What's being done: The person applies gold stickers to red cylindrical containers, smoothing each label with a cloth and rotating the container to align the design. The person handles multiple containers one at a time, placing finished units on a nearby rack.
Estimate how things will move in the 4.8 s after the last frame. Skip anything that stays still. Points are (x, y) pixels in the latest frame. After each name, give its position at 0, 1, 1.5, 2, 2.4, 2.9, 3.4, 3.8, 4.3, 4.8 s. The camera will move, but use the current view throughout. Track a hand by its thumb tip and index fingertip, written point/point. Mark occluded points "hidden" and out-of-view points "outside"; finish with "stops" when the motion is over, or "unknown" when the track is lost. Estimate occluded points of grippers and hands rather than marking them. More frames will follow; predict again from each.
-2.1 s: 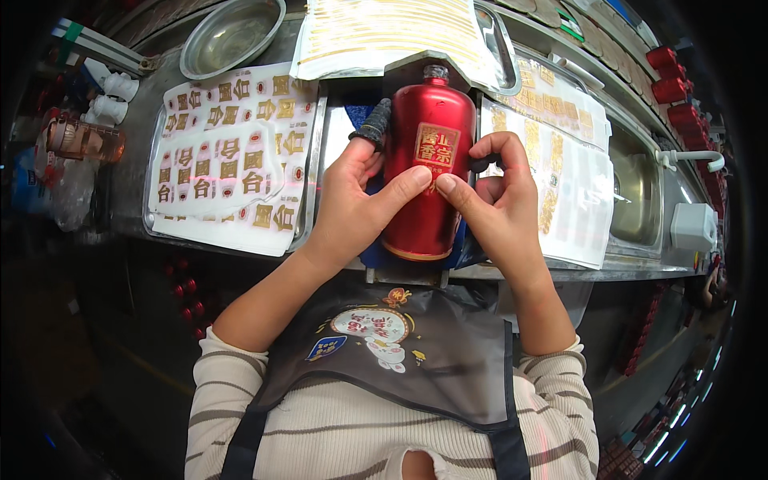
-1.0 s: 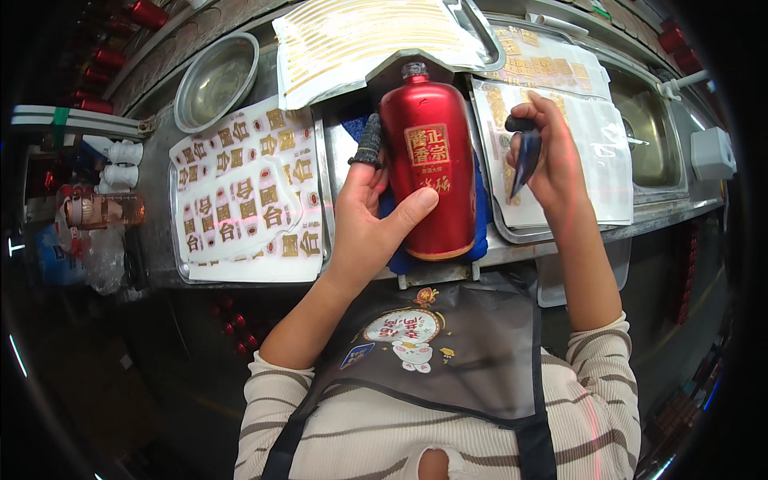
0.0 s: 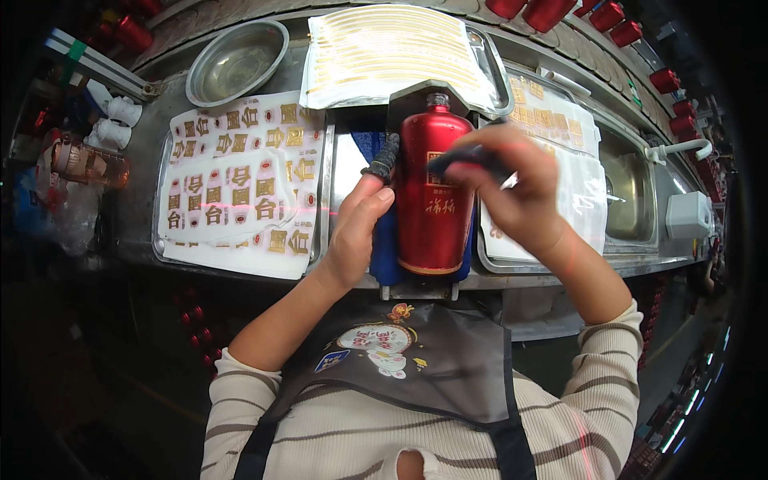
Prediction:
red metallic bottle: (434, 187) (420, 184) (446, 173) (445, 184) (445, 184) (445, 184) (431, 180) (422, 191) stops
dark blue scraper card: (462, 163) (504, 242) (509, 252) (513, 263) (513, 267) (504, 277) (497, 270) (490, 264) (472, 254) (467, 258)
gold two-character sticker: (174, 204) (174, 204) (174, 204) (174, 204) (178, 208) (155, 193) (400, 274) (428, 185) stops
left hand: (386, 190)/(411, 177) (397, 259)/(386, 219) (437, 265)/(437, 217) (174, 191)/(165, 185) (180, 186)/(166, 180) (160, 180)/(148, 186) (383, 248)/(379, 173) (429, 143)/(415, 126) stops
right hand: (453, 171)/(455, 157) (493, 207)/(486, 200) (472, 232)/(478, 186) (504, 212)/(501, 176) (503, 217)/(500, 187) (494, 228)/(501, 188) (450, 253)/(472, 172) (464, 225)/(478, 167) (447, 204)/(461, 152) (433, 203)/(462, 148)

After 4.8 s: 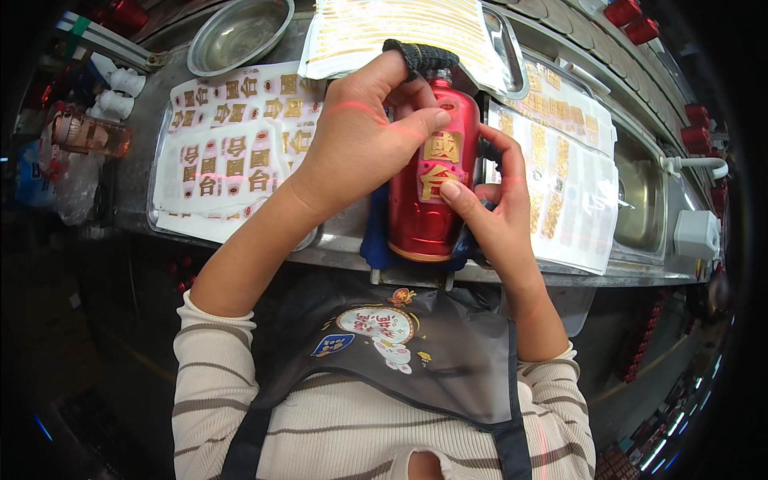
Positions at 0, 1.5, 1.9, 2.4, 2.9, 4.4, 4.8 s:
dark blue scraper card: (475, 250) hidden hidden (477, 197) (482, 188) (481, 243) (478, 244)
left hand: (441, 117)/(434, 96) (446, 183)/(415, 130) (444, 184)/(410, 128) (442, 106)/(421, 100) (438, 107)/(419, 97) (435, 181)/(407, 144) (435, 182)/(404, 146)
right hand: (443, 184)/(477, 130) (451, 180)/(457, 115) (451, 184)/(458, 116) (450, 123)/(464, 103) (453, 112)/(465, 101) (467, 173)/(487, 120) (461, 174)/(484, 120)

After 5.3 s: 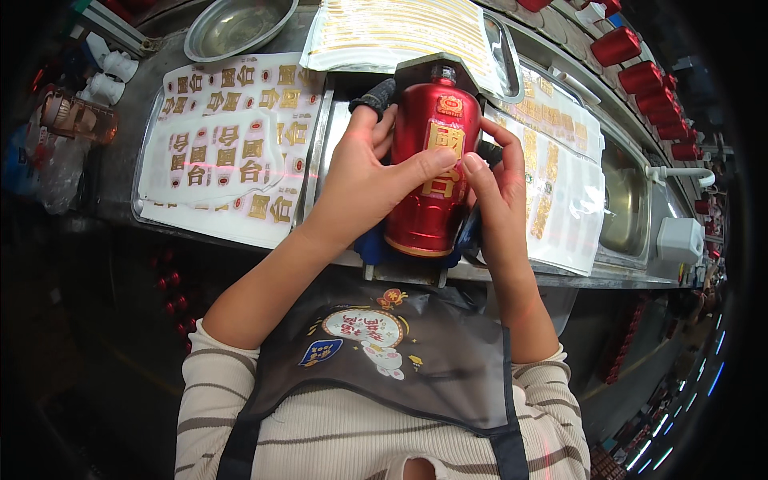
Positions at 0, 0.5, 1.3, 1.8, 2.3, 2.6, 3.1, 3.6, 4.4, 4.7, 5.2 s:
dark blue scraper card: (470, 238) (469, 216) (481, 203) (465, 227) (470, 218) (471, 217) (466, 206) (475, 227) (472, 191) (475, 141) (426, 177)
left hand: (449, 154)/(411, 122) (441, 129)/(418, 112) (456, 117)/(424, 103) (435, 140)/(404, 105) (453, 148)/(419, 113) (442, 123)/(412, 108) (439, 110)/(418, 105) (435, 142)/(408, 121) (435, 193)/(404, 154) (433, 194)/(406, 151) (392, 163)/(394, 136)
right hand: (461, 157)/(478, 122) (461, 141)/(481, 117) (470, 133)/(473, 124) (449, 150)/(473, 117) (457, 148)/(474, 118) (456, 139)/(471, 116) (455, 125)/(468, 117) (458, 145)/(469, 121) (459, 185)/(471, 163) (463, 132)/(475, 112) (427, 208)/(427, 204)

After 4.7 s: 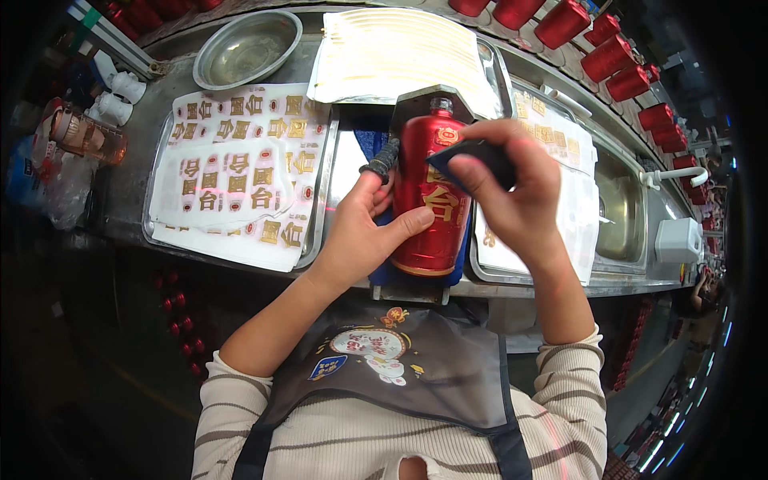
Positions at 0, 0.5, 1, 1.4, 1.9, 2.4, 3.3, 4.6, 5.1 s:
dark blue scraper card: (468, 163) (425, 199) (495, 200) (488, 217) (456, 250) (454, 249) (451, 248) (471, 134) (496, 204)
gold two-character sticker: (442, 180) (440, 167) (429, 171) (429, 170) (436, 180) (434, 179) (432, 178) (438, 175) (444, 174)
left hand: (432, 214)/(406, 175) (393, 187)/(394, 161) (415, 187)/(392, 147) (435, 255)/(426, 218) (415, 187)/(401, 165) (408, 139)/(377, 150) (432, 116)/(426, 112) (411, 277)/(411, 245) (414, 198)/(408, 159)
right hand: (457, 156)/(467, 137) (427, 228)/(427, 224) (495, 183)/(509, 177) (498, 190)/(494, 187) (433, 208)/(467, 188) (431, 208)/(467, 185) (431, 207)/(466, 182) (471, 146)/(475, 125) (494, 190)/(506, 184)

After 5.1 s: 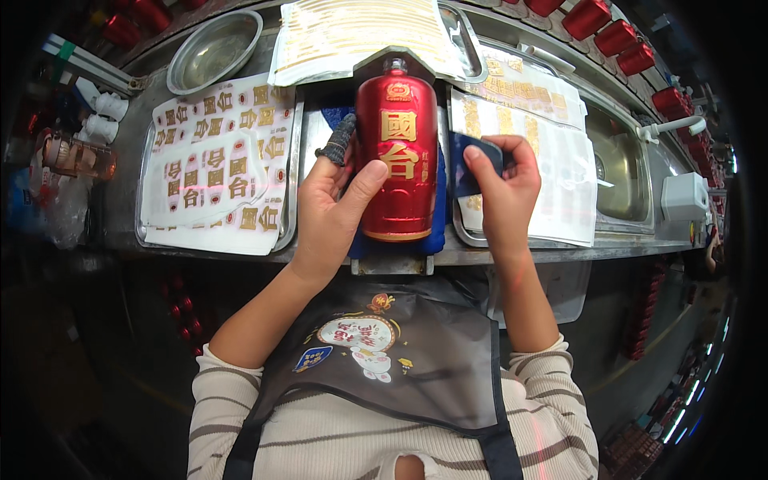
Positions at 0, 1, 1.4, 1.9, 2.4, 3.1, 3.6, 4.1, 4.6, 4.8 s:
dark blue scraper card: (472, 164) (572, 235) (602, 234) (639, 255) (510, 308) (488, 260) (487, 256) (483, 251) (475, 253) (456, 257)
gold band sticker with green emblem: hidden (549, 194) (583, 186) (551, 190) (441, 265) (401, 205) stops
left hand: (378, 166)/(371, 129) (296, 150)/(302, 129) (301, 151)/(310, 127) (505, 193)/(529, 130) (360, 266)/(371, 190) (345, 192)/(336, 180) (347, 189)/(339, 172) (348, 187)/(341, 175) (357, 178)/(341, 133) (388, 197)/(363, 137)
right hand: (467, 150)/(480, 142) (561, 202)/(586, 190) (588, 191)/(593, 199) (588, 191)/(605, 182) (463, 274)/(483, 266) (450, 201)/(462, 205) (450, 194)/(459, 199) (446, 196)/(456, 197) (452, 184)/(460, 164) (420, 200)/(441, 165)

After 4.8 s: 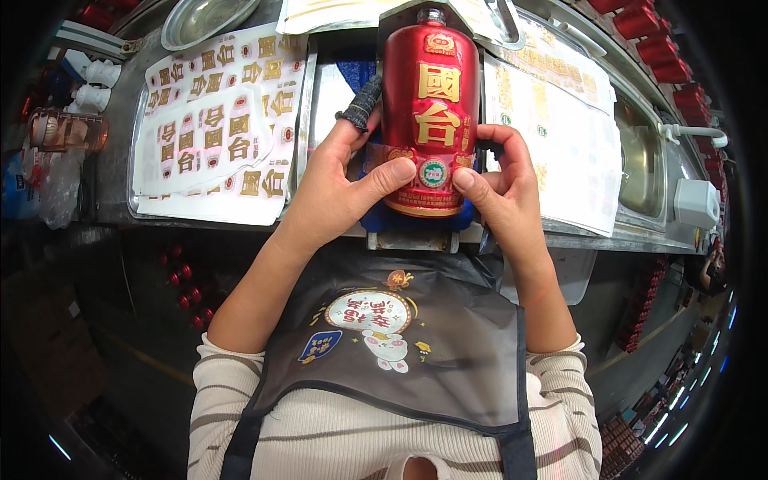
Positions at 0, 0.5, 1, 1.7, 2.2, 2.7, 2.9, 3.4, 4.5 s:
dark blue scraper card: (486, 238) (488, 235) (492, 231) (491, 233) (476, 242) (494, 241) (487, 257) (489, 251) (480, 259)
left hand: (419, 165)/(388, 94) (413, 161)/(386, 95) (433, 173)/(396, 96) (397, 154)/(380, 94) (423, 162)/(393, 103) (425, 159)/(388, 93) (410, 195)/(383, 110) (395, 175)/(386, 121) (405, 189)/(376, 108)
right hand: (453, 171)/(473, 133) (452, 168)/(472, 132) (458, 165)/(471, 127) (459, 169)/(470, 130) (441, 172)/(467, 129) (466, 164)/(472, 132) (463, 186)/(474, 143) (470, 185)/(479, 141) (459, 189)/(470, 139)

